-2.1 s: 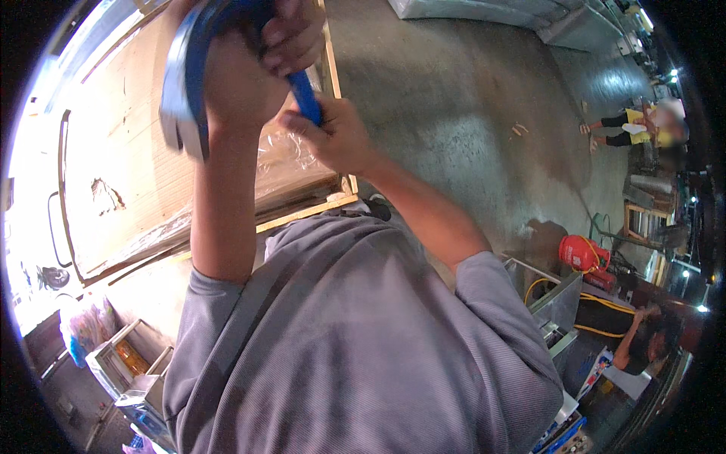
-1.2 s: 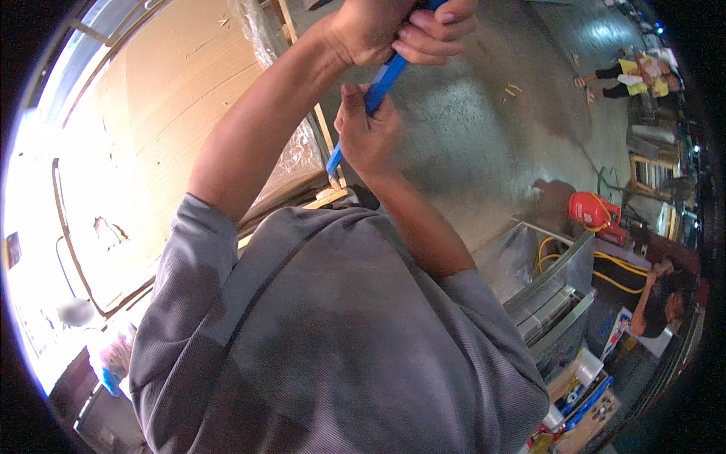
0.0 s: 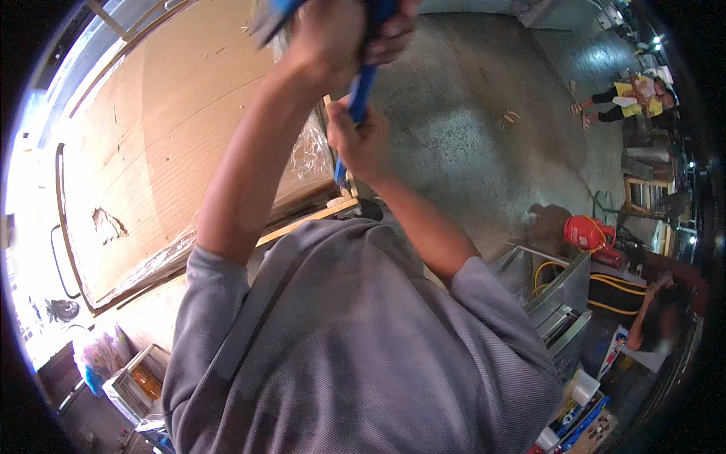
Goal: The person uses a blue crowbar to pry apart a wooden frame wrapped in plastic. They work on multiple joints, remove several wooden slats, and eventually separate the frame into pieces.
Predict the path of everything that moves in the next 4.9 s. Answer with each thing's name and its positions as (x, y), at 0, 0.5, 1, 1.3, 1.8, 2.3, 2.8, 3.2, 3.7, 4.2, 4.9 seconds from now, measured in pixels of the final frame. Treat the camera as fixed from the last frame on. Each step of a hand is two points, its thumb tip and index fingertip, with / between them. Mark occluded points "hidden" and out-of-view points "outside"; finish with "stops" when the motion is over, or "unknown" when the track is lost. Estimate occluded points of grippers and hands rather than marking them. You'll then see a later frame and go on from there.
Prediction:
blue crowbar: (362, 91) (388, 102) (261, 182) (280, 170) (417, 105) (257, 212) (247, 209) (345, 117) (257, 235) (241, 103) (447, 181)
wooden slat frame panel: (268, 237) (268, 237) (268, 237) (268, 237) (268, 237) (268, 237) (268, 237) (268, 237) (268, 237) (268, 237) (248, 259)
left hand: outside/(385, 8) outside/(422, 41) (120, 157)/(167, 205) (149, 112)/(192, 158) (483, 12)/(494, 41) (121, 233)/(158, 269) (122, 204)/(152, 232) (297, 13)/(321, 39) (155, 272)/(176, 288) (144, 176)/(168, 143) (297, 245)/(290, 235)
right hand: (328, 110)/(334, 121) (348, 114)/(350, 119) (255, 201)/(263, 184) (270, 183)/(276, 172) (396, 87)/(391, 108) (249, 221)/(249, 206) (244, 217)/(255, 197) (311, 132)/(322, 128) (250, 242)/(251, 230) (239, 141)/(262, 127) (443, 197)/(444, 206)

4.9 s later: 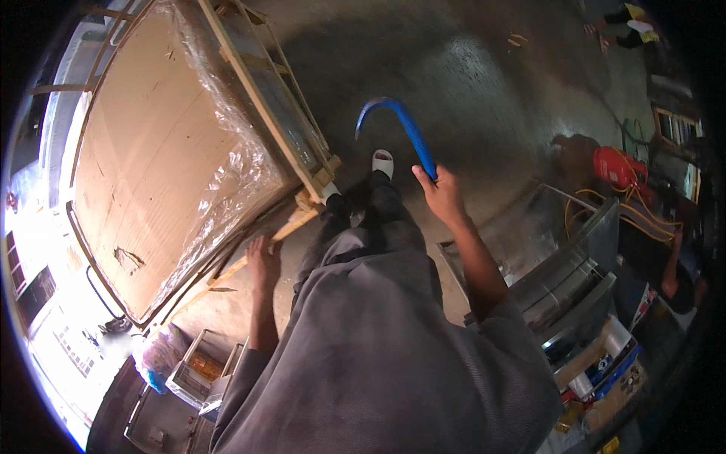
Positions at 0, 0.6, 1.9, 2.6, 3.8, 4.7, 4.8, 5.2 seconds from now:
blue crowbar: (420, 148) (423, 174) (403, 218) (411, 171) (328, 154) (386, 108) (380, 117) (360, 140)
wooden slat frame panel: (236, 268) (251, 256) (254, 263) (238, 259) (235, 257) (238, 254) (235, 258) (234, 257)
left hand: (279, 241)/(271, 233) (270, 245)/(266, 235) (288, 228)/(270, 233) (283, 231)/(268, 230) (285, 230)/(270, 229) (279, 235)/(265, 234) (280, 238)/(266, 236) (280, 244)/(267, 238)
right hand: (415, 169)/(422, 176) (426, 188)/(436, 198) (393, 207)/(394, 219) (393, 163)/(396, 178) (315, 167)/(329, 161) (362, 102)/(365, 125) (359, 114)/(359, 131) (357, 149)/(356, 151)

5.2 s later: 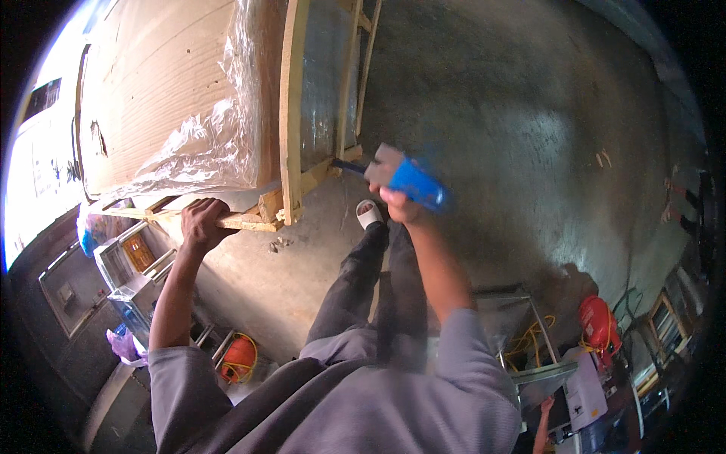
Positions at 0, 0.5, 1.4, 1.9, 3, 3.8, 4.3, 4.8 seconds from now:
blue crowbar: (391, 178) (428, 170) (399, 164) (347, 217) (330, 228) (318, 302) (374, 269) (418, 239)
left hand: (237, 225)/(224, 213) (231, 223)/(218, 214) (235, 230)/(219, 214) (226, 223)/(217, 217) (249, 227)/(238, 212) (246, 233)/(242, 217) (244, 222)/(234, 210) (235, 223)/(227, 213)
right hand: (379, 188)/(377, 187) (479, 181)/(466, 174) (389, 168)/(380, 166) (328, 219)/(332, 216) (307, 275)/(342, 274) (303, 346)/(332, 361) (361, 316)/(387, 323) (398, 292)/(418, 287)

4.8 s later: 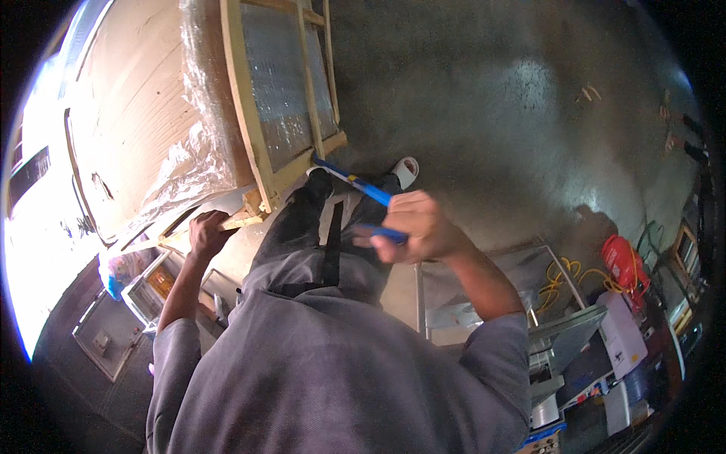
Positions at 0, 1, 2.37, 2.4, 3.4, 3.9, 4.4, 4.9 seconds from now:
blue crowbar: (380, 196) (403, 180) (316, 210) (314, 214) (337, 212) (323, 218) (307, 228) (342, 203)
left hand: (236, 226)/(227, 219) (240, 231)/(232, 218) (239, 234)/(233, 223) (240, 233)/(233, 222) (254, 236)/(248, 221) (245, 224)/(246, 216) stops
right hand: (371, 249)/(392, 242) (441, 208)/(443, 201) (294, 269)/(329, 268) (293, 269)/(327, 271) (319, 269)/(354, 266) (300, 265)/(327, 268) (274, 268)/(299, 273) (327, 258)/(360, 253)

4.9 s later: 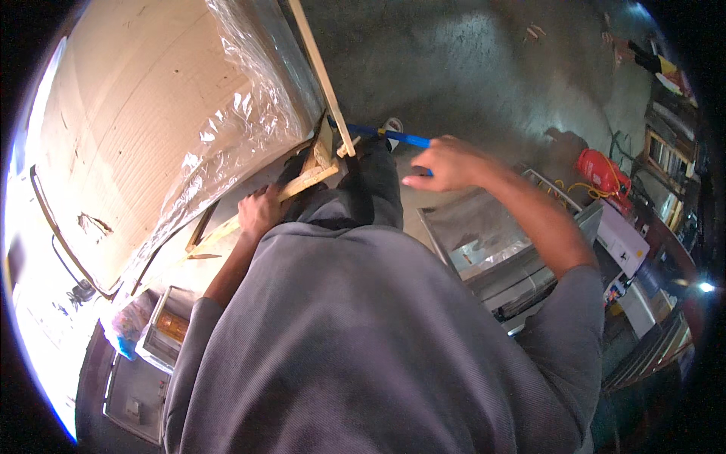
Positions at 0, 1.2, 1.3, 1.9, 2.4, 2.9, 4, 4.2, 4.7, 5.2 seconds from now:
blue crowbar: (403, 138) (396, 155) (407, 139) (368, 161) (388, 166) (402, 152) (369, 176) (360, 186) (403, 159) (340, 201)
wooden slat frame panel: (233, 224) (223, 221) (220, 225) (215, 232) (218, 223) (229, 226) (217, 230) (219, 226) (225, 222) (227, 231)
left hand: (287, 202)/(275, 191) (284, 185)/(269, 179) (286, 185)/(270, 179) (282, 196)/(272, 190) (285, 191)/(273, 185) (277, 200)/(268, 195) (284, 195)/(273, 186) (284, 193)/(271, 186) (291, 186)/(279, 178) (295, 197)/(283, 190)
right hand: (404, 189)/(425, 180) (378, 200)/(398, 190) (402, 183)/(422, 171) (339, 209)/(363, 206) (375, 216)/(394, 211) (438, 201)/(440, 197) (339, 224)/(366, 229) (322, 231)/(348, 235) (388, 204)/(408, 200) (293, 246)/(308, 240)

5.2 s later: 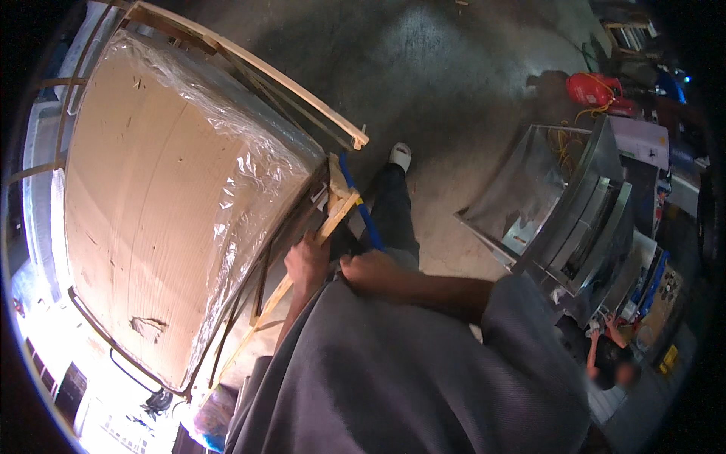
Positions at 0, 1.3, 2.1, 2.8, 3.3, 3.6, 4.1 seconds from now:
blue crowbar: (368, 221) (474, 232) (466, 268) (471, 283) (469, 285) (475, 281) (490, 274)
wooden slat frame panel: (276, 289) (311, 288) (310, 294) (319, 281) (317, 270) (318, 267) (322, 295)
left hand: (327, 237)/(314, 236) (382, 276)/(371, 270) (410, 279)/(404, 273) (415, 271)/(413, 268) (414, 262)/(409, 256) (408, 258)/(405, 252) (416, 284)/(411, 278)
right hand: (340, 278)/(353, 269) (476, 240)/(480, 250) (479, 263)/(483, 272) (484, 288)/(486, 287) (490, 301)/(493, 304) (500, 304)/(503, 307) (520, 309)/(525, 301)

